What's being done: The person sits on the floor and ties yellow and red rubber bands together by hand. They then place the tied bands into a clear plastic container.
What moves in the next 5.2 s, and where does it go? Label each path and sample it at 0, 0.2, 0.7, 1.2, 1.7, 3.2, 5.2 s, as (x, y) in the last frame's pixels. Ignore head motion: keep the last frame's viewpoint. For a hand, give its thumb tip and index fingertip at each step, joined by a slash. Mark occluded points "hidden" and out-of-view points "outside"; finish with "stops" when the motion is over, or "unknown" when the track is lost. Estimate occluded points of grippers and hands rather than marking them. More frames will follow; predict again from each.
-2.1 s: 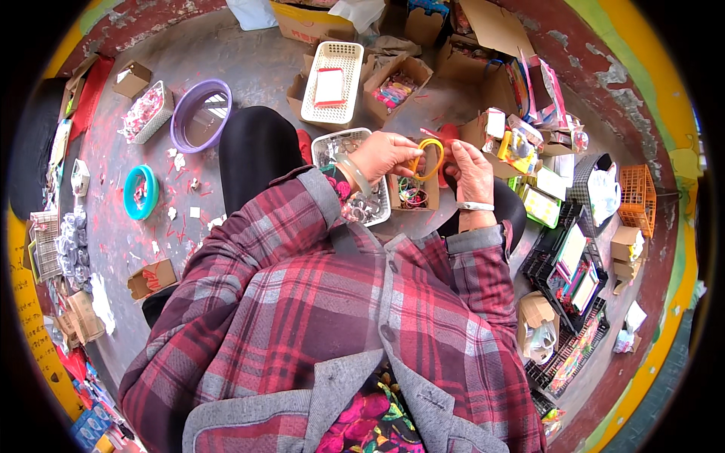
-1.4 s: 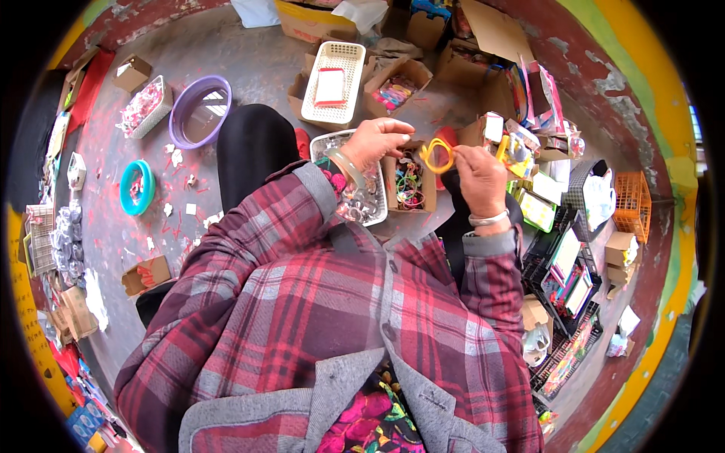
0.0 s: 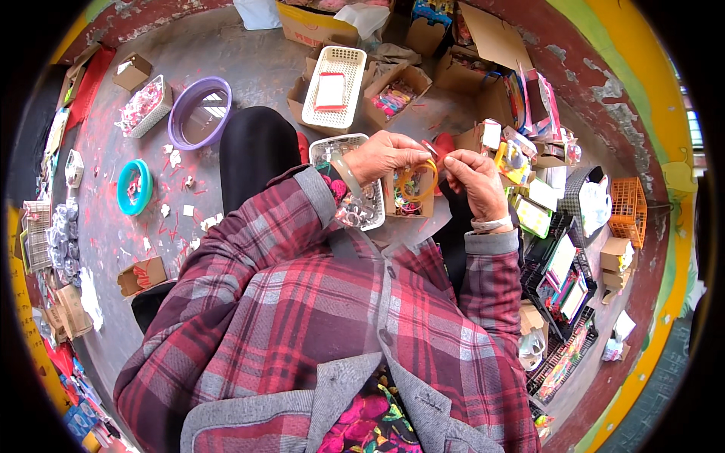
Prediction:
yellow bands in clear zip bag: (417, 179) (412, 177) (398, 155) (404, 152) (415, 153) (413, 183) (408, 179)
left hand: (423, 156)/(429, 158) (419, 149)/(422, 154) (391, 125)/(399, 130) (392, 125)/(403, 131) (401, 125)/(412, 128) (416, 156)/(422, 158) (405, 149)/(415, 154)
right hand: (449, 158)/(443, 164) (447, 153)/(437, 155) (422, 176)/(423, 169) (404, 184)/(407, 172) (418, 164)/(412, 168) (445, 160)/(442, 159) (519, 260)/(510, 258)

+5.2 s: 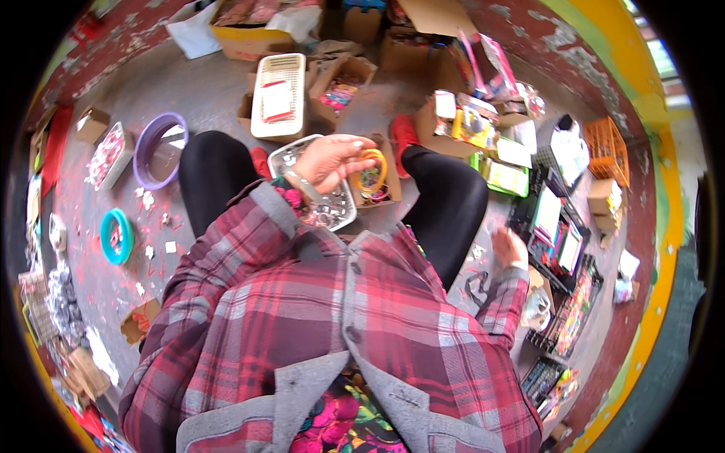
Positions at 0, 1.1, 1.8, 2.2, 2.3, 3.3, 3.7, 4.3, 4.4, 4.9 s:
yellow bands in clear zip bag: (369, 171) (379, 181) (382, 185) (381, 183) (380, 182) (377, 167) (377, 173) (378, 172) (383, 166) (361, 157)
left hand: (359, 142)/(371, 145) (373, 150)/(381, 150) (370, 149)/(384, 153) (376, 151)/(383, 155) (375, 151)/(382, 154) (375, 145)/(380, 150) (371, 142)/(379, 148) (374, 153)/(375, 155) (369, 147)/(370, 150) (352, 140)/(354, 144)
right hand: (510, 232)/(501, 232) (392, 159)/(390, 150) (401, 168)/(392, 158) (398, 168)/(389, 159) (399, 168)/(390, 158) (395, 159)/(391, 155) (401, 157)/(394, 156) (398, 154)/(394, 153) (403, 149)/(398, 148) (394, 137)/(387, 131)

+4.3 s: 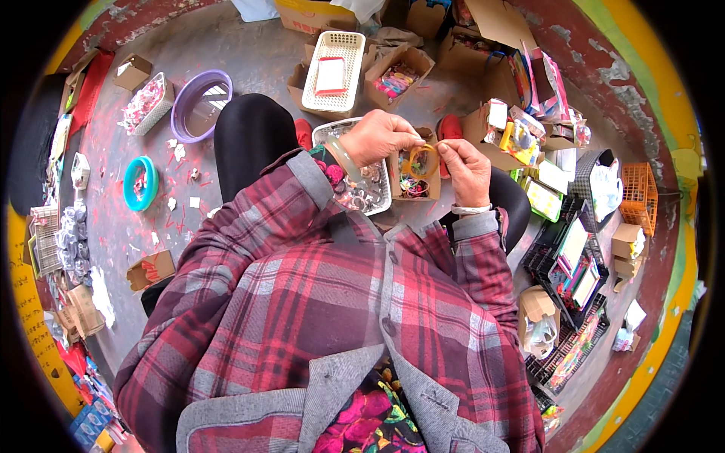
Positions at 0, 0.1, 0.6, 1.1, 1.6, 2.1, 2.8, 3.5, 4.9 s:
yellow bands in clear zip bag: (420, 161) (426, 156) (405, 143) (375, 183) stops
left hand: (420, 142)/(419, 144) (415, 135)/(415, 138) (398, 125)/(399, 129) (353, 142)/(351, 140) (329, 92)/(327, 90) (336, 93)/(331, 93) (334, 84)/(330, 84) (339, 89)/(336, 90) (395, 95)/(387, 101)
right hand: (442, 147)/(438, 145) (448, 143)/(444, 141) (440, 129)/(434, 122) (447, 133)/(439, 131) (434, 139)/(426, 138) (426, 145)/(420, 145) (422, 149)/(416, 149) (417, 152)/(411, 154) (433, 137)/(432, 135)

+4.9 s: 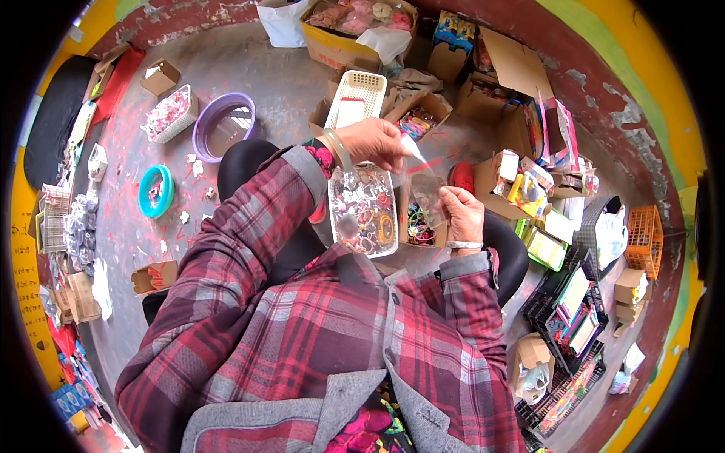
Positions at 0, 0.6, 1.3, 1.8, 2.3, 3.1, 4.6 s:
clear zip bag with red strip: (428, 193) (433, 185) (433, 191) (422, 209) (421, 208) (416, 212) (403, 183)
clear zip bag with red strip: (412, 148) (342, 129) (348, 126) stops
left hand: (410, 150)/(402, 155) (346, 120)/(340, 120) (425, 158)/(427, 162) (418, 198)/(420, 199) (420, 200)/(421, 196) (406, 202)/(413, 198) (402, 173)/(401, 174)
right hand: (442, 192)/(442, 189) (450, 186)/(445, 183) (444, 189)/(440, 184) (428, 199)/(426, 197) (429, 198)/(426, 196) (424, 202)/(424, 197) (416, 231)/(421, 223)

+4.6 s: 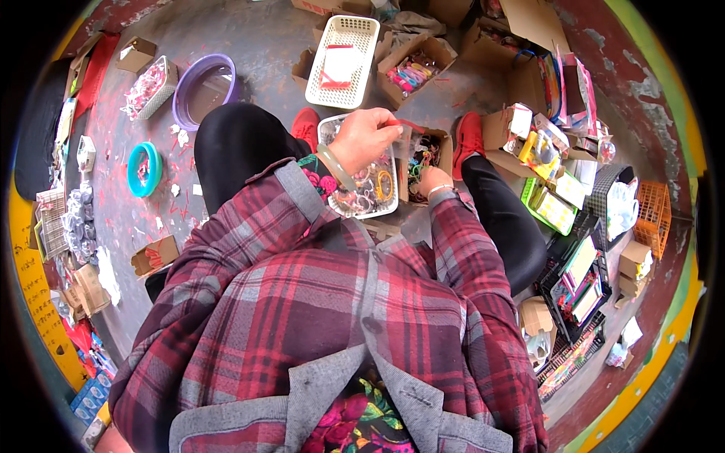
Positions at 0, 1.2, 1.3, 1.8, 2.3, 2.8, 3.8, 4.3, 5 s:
clear zip bag with red strip: (401, 142) (421, 150) (419, 151) (420, 165) (414, 176) (416, 173) (423, 156) (422, 163) (416, 167)
green and pink elastic bands: hidden (441, 143) (441, 143) (422, 166) (412, 180) (417, 176) (424, 150) (421, 160) (416, 169)
left hand: (399, 131)/(398, 131) (417, 145)/(427, 143) (416, 143)/(426, 141) (412, 148)/(414, 150) (409, 157)/(410, 158) (413, 156)/(415, 158) (408, 159)/(411, 157) stops
right hand: (418, 187)/(424, 178) (467, 140)/(466, 129) (467, 141)/(465, 129) (419, 181)/(419, 130) (417, 190)/(408, 158) (425, 160)/(418, 150) (444, 152)/(440, 143) (438, 160)/(433, 154) (427, 165)/(430, 162)

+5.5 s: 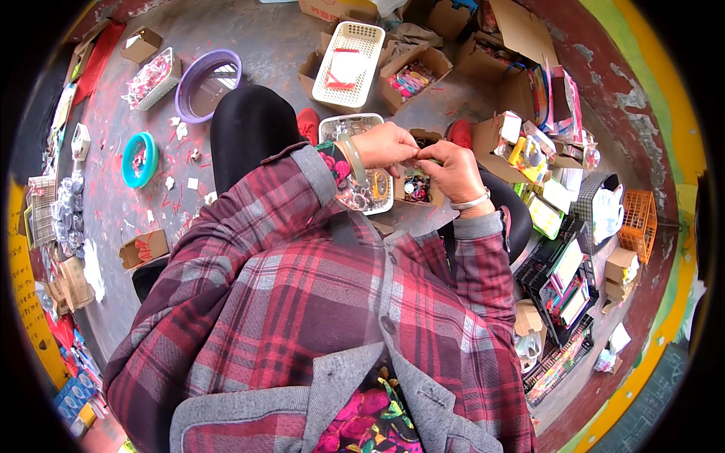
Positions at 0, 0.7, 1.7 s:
right hand: (421, 163)/(420, 156) (425, 165)/(423, 152) (433, 160)/(432, 139)

